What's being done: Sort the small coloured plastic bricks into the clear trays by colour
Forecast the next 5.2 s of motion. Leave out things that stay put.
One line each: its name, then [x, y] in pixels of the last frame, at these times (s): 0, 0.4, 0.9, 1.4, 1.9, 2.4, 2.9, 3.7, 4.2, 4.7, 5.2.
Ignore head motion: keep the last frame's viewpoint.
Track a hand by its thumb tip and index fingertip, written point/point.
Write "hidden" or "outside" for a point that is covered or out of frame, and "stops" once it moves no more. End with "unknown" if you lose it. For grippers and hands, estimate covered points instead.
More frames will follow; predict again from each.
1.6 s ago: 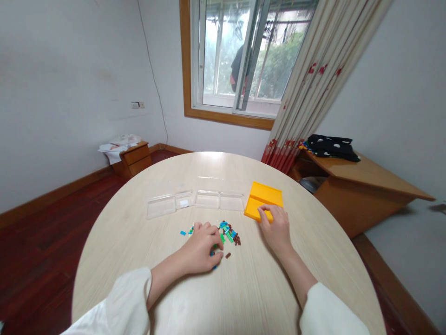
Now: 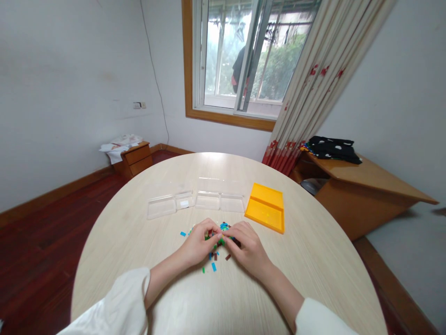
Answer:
left hand: [223, 234]/[221, 240] [219, 227]/[210, 241] [200, 218]/[189, 225] [200, 256]/[198, 254] [194, 264]/[199, 263] [198, 265]/[199, 265] [200, 263]/[205, 260] [212, 233]/[207, 239] [218, 240]/[212, 245] [198, 211]/[187, 224] [197, 211]/[187, 224]
right hand: [225, 237]/[221, 236] [227, 236]/[224, 237] [277, 211]/[274, 215] [279, 209]/[278, 209] [277, 209]/[279, 204] [275, 209]/[276, 204] [269, 210]/[270, 204] [238, 226]/[234, 219] [218, 242]/[214, 243] [262, 211]/[261, 218] [284, 207]/[281, 220]

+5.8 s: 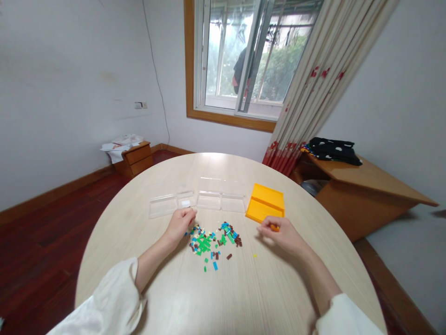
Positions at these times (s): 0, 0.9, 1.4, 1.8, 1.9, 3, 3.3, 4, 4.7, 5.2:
tiny yellow brick: [255, 255] [265, 213] hidden hidden hidden hidden hidden hidden hidden hidden
right hand: [258, 228]/[263, 235] [267, 213]/[265, 215] [264, 215]/[262, 214] [261, 217]/[260, 219] [263, 217]/[262, 219] [203, 268]/[200, 238] [209, 253]/[211, 228] [233, 226]/[226, 220] [228, 231]/[223, 224] [230, 229]/[224, 222]

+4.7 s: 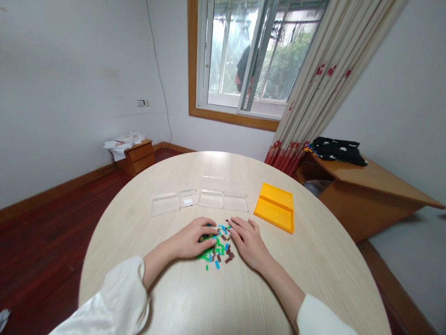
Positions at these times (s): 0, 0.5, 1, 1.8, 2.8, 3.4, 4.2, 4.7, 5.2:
pile of small coloured bricks: [216, 246] [216, 246] [216, 247] [219, 252] [210, 254] [208, 257] [207, 262] stops
left hand: [216, 241]/[220, 236] [215, 238]/[221, 226] [220, 245]/[222, 222] [227, 250]/[233, 237] [208, 213]/[214, 217] [207, 210]/[211, 216] [204, 208]/[204, 215] [203, 207]/[203, 214] [203, 206]/[202, 212]
right hand: [231, 230]/[226, 223] [233, 228]/[227, 221] [224, 237]/[227, 223] [215, 259]/[220, 236] [194, 302]/[198, 254] [198, 292]/[194, 253] [244, 225]/[233, 221] [242, 226]/[231, 220] [238, 222]/[234, 222]

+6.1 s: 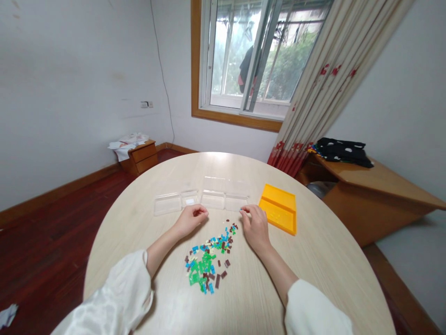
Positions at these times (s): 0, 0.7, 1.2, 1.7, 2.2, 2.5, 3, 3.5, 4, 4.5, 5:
left hand: [209, 215]/[207, 217] [211, 213]/[211, 216] [224, 219]/[233, 220] [219, 224]/[231, 227] [212, 212]/[220, 200] [211, 212]/[218, 200] [210, 211]/[216, 203] [215, 217]/[222, 220] [215, 222]/[224, 224] [215, 222]/[225, 223] [217, 226]/[230, 226]
right hand: [242, 211]/[240, 212] [245, 201]/[242, 201] [245, 200]/[243, 195] [243, 201]/[241, 195] [238, 219]/[232, 220] [240, 223]/[233, 225] [242, 228]/[233, 226] [239, 229]/[233, 224] [240, 225]/[236, 227] stops

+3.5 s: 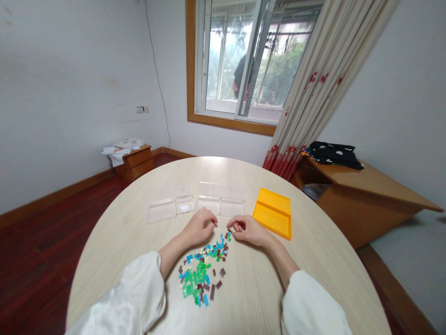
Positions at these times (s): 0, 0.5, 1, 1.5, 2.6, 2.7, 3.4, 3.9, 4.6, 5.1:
small brown brick: hidden hidden hidden hidden [227, 224] [227, 224] [222, 222] [218, 221] [212, 210] [209, 209]
left hand: [210, 224]/[217, 226] [210, 229]/[219, 230] [209, 229]/[220, 229] [212, 233]/[225, 233] [214, 239]/[229, 233] [214, 239]/[229, 232] [214, 229]/[226, 225] [215, 222]/[220, 225] [208, 213]/[214, 214] [204, 207]/[209, 204]
right hand: [235, 235]/[228, 230] [236, 232]/[231, 233] [236, 230]/[229, 233] [237, 230]/[230, 233] [236, 230]/[232, 232] [236, 230]/[232, 232] [233, 229]/[226, 226] [229, 227]/[227, 229] stops

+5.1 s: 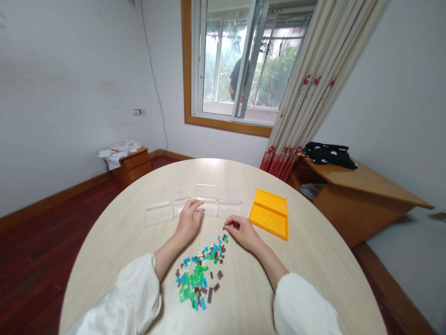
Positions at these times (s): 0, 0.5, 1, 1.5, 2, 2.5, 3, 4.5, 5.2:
small brown brick: [224, 228] [218, 225] [200, 211] hidden hidden hidden hidden [201, 212] hidden
small blue brick: hidden hidden hidden hidden hidden [224, 236] [223, 235] [232, 213] [232, 213]
left hand: [201, 209]/[205, 206] [219, 227]/[221, 228] [199, 210]/[202, 205] [216, 226]/[216, 226] [212, 220]/[213, 222] [198, 209]/[200, 203] [210, 223]/[211, 226] [215, 236]/[220, 238] [199, 208]/[203, 205]
right hand: [226, 226]/[225, 227] [219, 226]/[221, 228] [225, 228]/[221, 227] [221, 228]/[222, 231] [221, 222]/[219, 228] [231, 236]/[223, 236] [224, 233]/[224, 236] [238, 212]/[234, 208] [234, 215]/[230, 212]

